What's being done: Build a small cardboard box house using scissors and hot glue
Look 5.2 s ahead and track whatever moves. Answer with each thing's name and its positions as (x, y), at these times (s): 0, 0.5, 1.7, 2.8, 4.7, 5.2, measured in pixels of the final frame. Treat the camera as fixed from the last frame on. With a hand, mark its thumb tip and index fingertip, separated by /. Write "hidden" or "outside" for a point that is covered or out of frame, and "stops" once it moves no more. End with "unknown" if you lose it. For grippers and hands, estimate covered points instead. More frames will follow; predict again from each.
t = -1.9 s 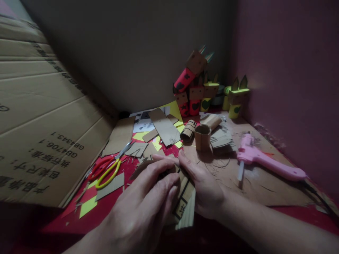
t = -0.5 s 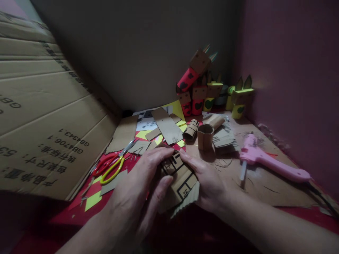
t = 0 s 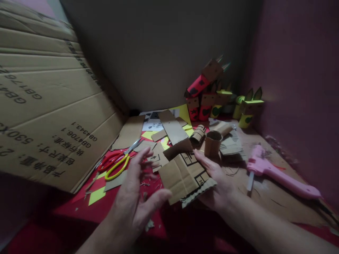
pink hot glue gun: (270, 171) (270, 171) (270, 171) (270, 171) (258, 206) (256, 206)
folded cardboard piece with black print: (183, 176) (185, 181) (156, 146) hidden (150, 146) (150, 146)
bent corrugated cardboard piece: (197, 190) (199, 198) (192, 165) (149, 142) (188, 181) (187, 182)
left hand: (165, 185)/(151, 149) (173, 190)/(156, 155) (151, 151)/(157, 141) (168, 154)/(159, 165) (189, 170)/(194, 167) (189, 170)/(194, 167)
right hand: (190, 150)/(182, 155) (188, 152)/(184, 152) (195, 145)/(179, 149) (195, 148)/(188, 149) (226, 197)/(214, 174) (220, 192)/(212, 177)

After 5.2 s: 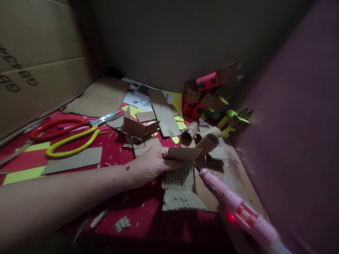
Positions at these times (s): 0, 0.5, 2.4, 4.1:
pink hot glue gun: (239, 208) (240, 207) hidden (241, 231)
right hand: (211, 192)/(205, 177) (220, 206)/(215, 186) unknown

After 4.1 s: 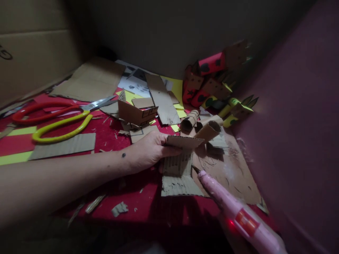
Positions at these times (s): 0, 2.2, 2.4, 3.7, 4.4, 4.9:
pink hot glue gun: (238, 214) hidden hidden (244, 170) stops
folded cardboard piece with black print: (136, 114) (136, 114) (136, 114) (136, 114) (136, 114) (146, 112)
bent corrugated cardboard piece: (179, 167) (178, 167) (179, 164) (185, 153) (182, 148) (190, 139)
left hand: (183, 153)/(189, 147) (185, 153)/(192, 149) (183, 150)/(189, 146) (184, 144)/(186, 147) (178, 141)/(180, 143) (142, 105)/(154, 97)

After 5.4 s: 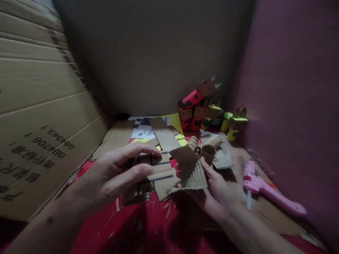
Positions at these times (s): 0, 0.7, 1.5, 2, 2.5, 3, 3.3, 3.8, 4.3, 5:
folded cardboard piece with black print: (148, 178) (184, 190) (188, 194) (187, 194) (188, 196) (187, 196) (187, 196) (190, 197) (189, 195) (187, 203)
bent corrugated cardboard piece: (190, 171) (198, 185) (185, 164) (183, 164) (183, 165) (183, 166) (195, 218) (200, 217) (198, 219) (192, 226)
left hand: (153, 164)/(161, 160) (182, 213)/(196, 178) (184, 215)/(197, 179) (185, 214)/(197, 179) (186, 213)/(198, 180) (185, 216)/(197, 177) (190, 222)/(198, 178) (191, 217)/(198, 180) (195, 222)/(205, 183) (193, 202)/(193, 195)
right hand: (197, 158)/(187, 160) (191, 161)/(179, 163) (192, 162)/(179, 166) (191, 162)/(177, 165) (192, 164)/(178, 170) (193, 164)/(179, 170) (194, 163)/(177, 169) (193, 165)/(181, 172) (191, 165)/(176, 168) (189, 167)/(175, 176)

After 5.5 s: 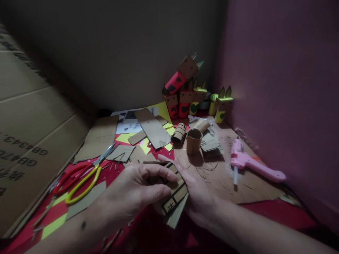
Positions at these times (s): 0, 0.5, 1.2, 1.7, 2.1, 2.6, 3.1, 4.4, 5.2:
folded cardboard piece with black print: (174, 190) (173, 193) (172, 194) (173, 192) (173, 194) (174, 190) (165, 180) (141, 202) (140, 204)
bent corrugated cardboard piece: (178, 213) (177, 215) (178, 215) (178, 215) (178, 218) (179, 212) (170, 201) (159, 185) (158, 189)
left hand: (177, 189)/(177, 182) (176, 187)/(176, 182) (173, 184)/(174, 169) (176, 183)/(178, 169) (175, 187)/(181, 173) (172, 183)/(176, 171) (165, 163)/(163, 144) (147, 169)/(149, 158) (149, 172)/(149, 169)
right hand: (172, 157)/(157, 160) (172, 158)/(158, 157) (172, 159)/(159, 163) (173, 158)/(159, 168) (172, 162)/(160, 171) (170, 160)/(160, 169) (186, 151)/(165, 147) (153, 218)/(151, 166) (145, 229)/(143, 165)

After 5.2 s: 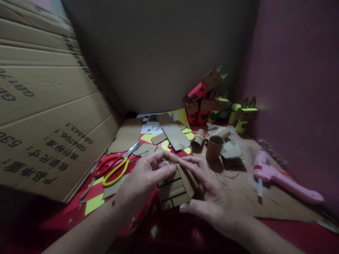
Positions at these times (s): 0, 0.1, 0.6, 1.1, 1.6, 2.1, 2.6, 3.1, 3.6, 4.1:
folded cardboard piece with black print: (173, 190) (173, 190) (172, 190) (172, 190) (172, 195) (171, 197) (173, 197) (177, 195) (177, 196) (179, 188)
bent corrugated cardboard piece: (188, 181) (188, 181) (188, 181) (187, 180) (182, 181) (177, 174) (177, 170) (178, 165) (178, 165) (179, 158)
left hand: (179, 166)/(178, 164) (179, 167)/(177, 164) (178, 166)/(177, 161) (182, 174)/(178, 157) (181, 178)/(178, 160) (182, 179)/(176, 158) (184, 178)/(180, 156) (182, 173)/(182, 157) (185, 174)/(181, 155) (190, 169)/(176, 143)
right hand: (177, 211)/(176, 159) (177, 211)/(177, 159) (178, 207)/(177, 163) (179, 213)/(179, 163) (182, 219)/(177, 167) (179, 224)/(176, 172) (181, 222)/(179, 170) (185, 225)/(180, 166) (184, 222)/(182, 170) (185, 209)/(184, 163)

